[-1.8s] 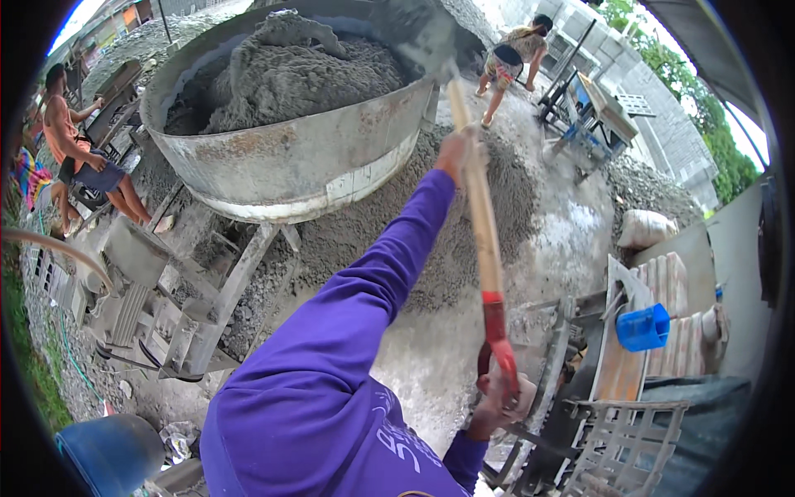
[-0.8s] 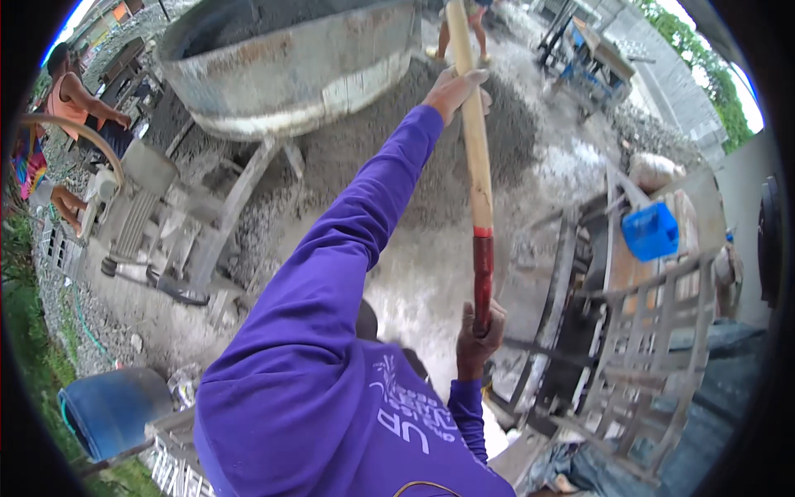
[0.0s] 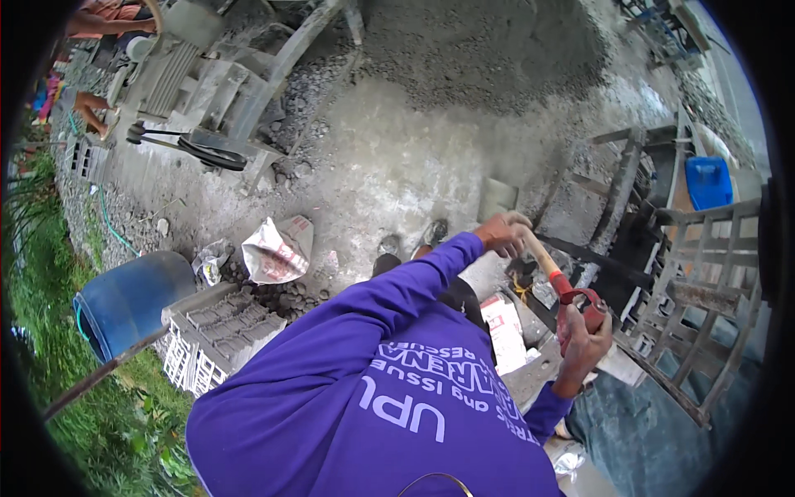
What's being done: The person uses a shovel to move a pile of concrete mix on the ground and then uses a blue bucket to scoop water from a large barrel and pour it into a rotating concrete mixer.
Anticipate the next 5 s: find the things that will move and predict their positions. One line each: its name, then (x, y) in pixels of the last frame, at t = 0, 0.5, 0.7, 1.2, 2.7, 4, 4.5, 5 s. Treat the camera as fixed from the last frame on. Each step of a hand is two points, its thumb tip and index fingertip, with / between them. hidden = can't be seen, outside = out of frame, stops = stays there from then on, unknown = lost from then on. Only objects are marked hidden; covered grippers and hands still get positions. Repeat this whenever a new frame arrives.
wooden shovel with red handle: (534, 245) (509, 250) (501, 248) (554, 223) (619, 120) hidden outside outside
left hand: (521, 224)/(522, 224) (266, 280)/(269, 281) (276, 300)/(279, 300) (311, 225)/(320, 231) (425, 73)/(425, 76) (438, 70)/(438, 75) (491, 110)/(486, 116) (501, 124)/(498, 128)
right hand: (575, 305)/(587, 306) (575, 262)/(581, 268) (569, 253)/(574, 260) (627, 232)/(633, 240) (679, 137)/(672, 140) unknown

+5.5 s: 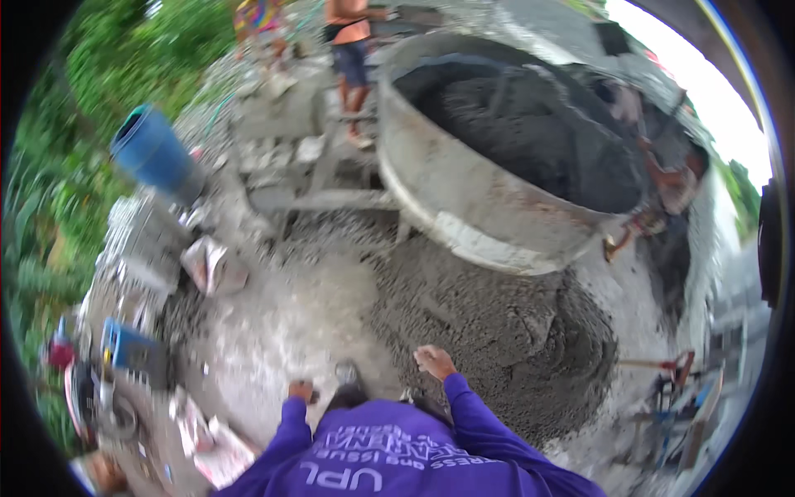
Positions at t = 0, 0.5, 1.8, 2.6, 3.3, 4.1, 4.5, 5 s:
left hand: (309, 379)/(313, 381) (269, 369)/(271, 370) (226, 346)/(228, 346) (169, 367)/(174, 368) (177, 225)/(181, 228) (136, 161)/(137, 163) (109, 155)/(110, 158) (132, 119)/(133, 121)
right hand: (416, 357)/(415, 356) (427, 366)/(430, 371) (250, 226)/(255, 229) (209, 218)/(213, 221) (200, 193)/(205, 196) (180, 135)/(183, 138) (164, 114)/(167, 116) (180, 125)/(185, 128)

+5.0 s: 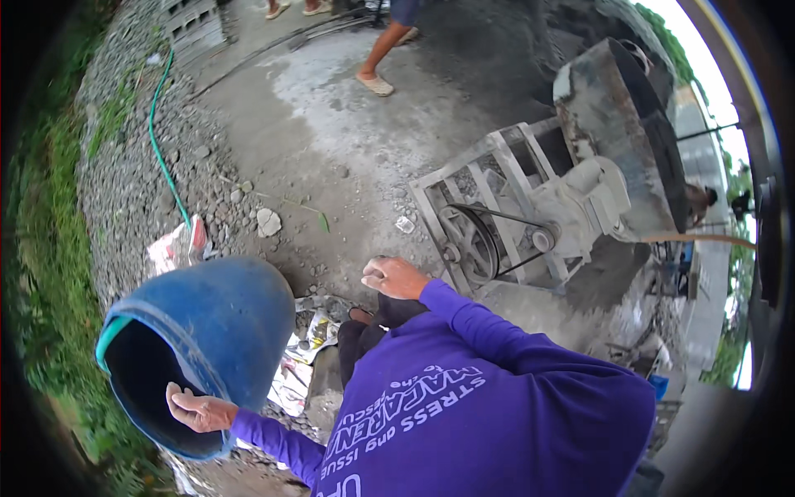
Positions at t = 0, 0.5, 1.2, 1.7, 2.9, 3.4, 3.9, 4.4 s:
blue plastic scoop bucket: hidden (666, 384) (666, 384) (666, 384) (676, 382) (676, 366) (674, 346) (645, 367)
left hand: (174, 394)/(170, 386) (180, 266)/(171, 261) (390, 299)/(386, 302) (553, 335)/(549, 333) (596, 304)/(592, 306) (590, 338)/(587, 341) (561, 358)/(556, 359) (520, 384)/(516, 381)
right hand: (369, 276)/(373, 269) (412, 264)/(414, 262) (445, 422)/(443, 423) (504, 404)/(503, 402) (659, 381)/(657, 382) (669, 357)/(666, 360) (665, 325)/(662, 324) (649, 323)/(635, 331)

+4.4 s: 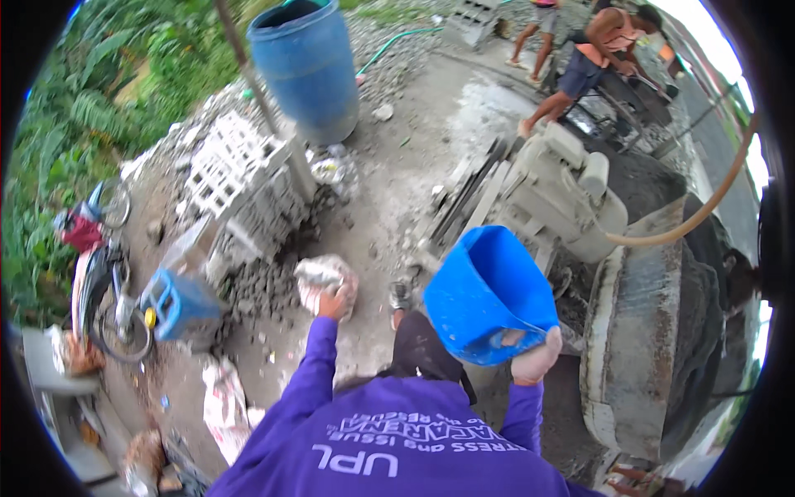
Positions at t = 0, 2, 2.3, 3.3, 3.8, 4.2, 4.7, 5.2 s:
blue plastic scoop bucket: (491, 296) (277, 17) (271, 23) outside (325, 26) (449, 82) (698, 447) (667, 455)
left hand: (343, 285)/(345, 286) (204, 40)/(211, 48) (205, 40)/(211, 49) (205, 40)/(214, 43) (189, 60)/(181, 55) (287, 118)/(284, 113) (506, 369)/(493, 381) (636, 424)/(629, 431)
right hand: (560, 328)/(524, 326) (262, 35)/(270, 36) (264, 34)/(275, 40) outside (346, 18)/(343, 28) (423, 185)/(413, 194) (500, 480)/(492, 473) outside

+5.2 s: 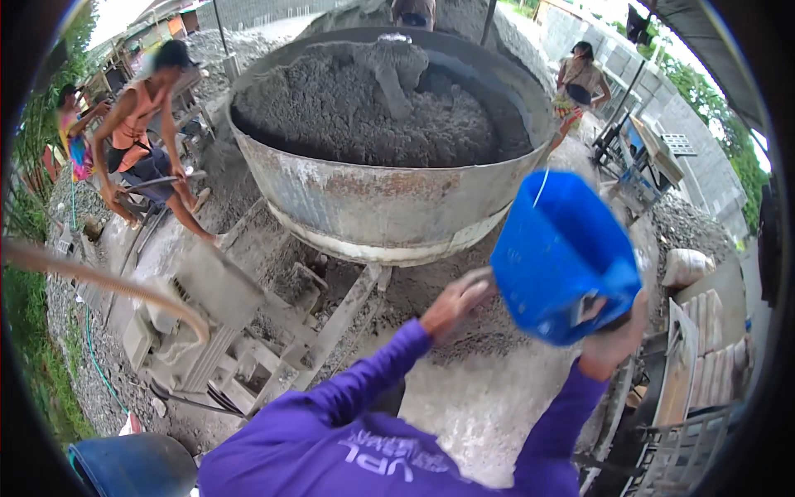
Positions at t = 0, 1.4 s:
blue plastic scoop bucket: (565, 257) (443, 28)
left hand: (481, 275)/(492, 267) (370, 147)/(363, 133)
right hand: (643, 289)/(621, 290) outside

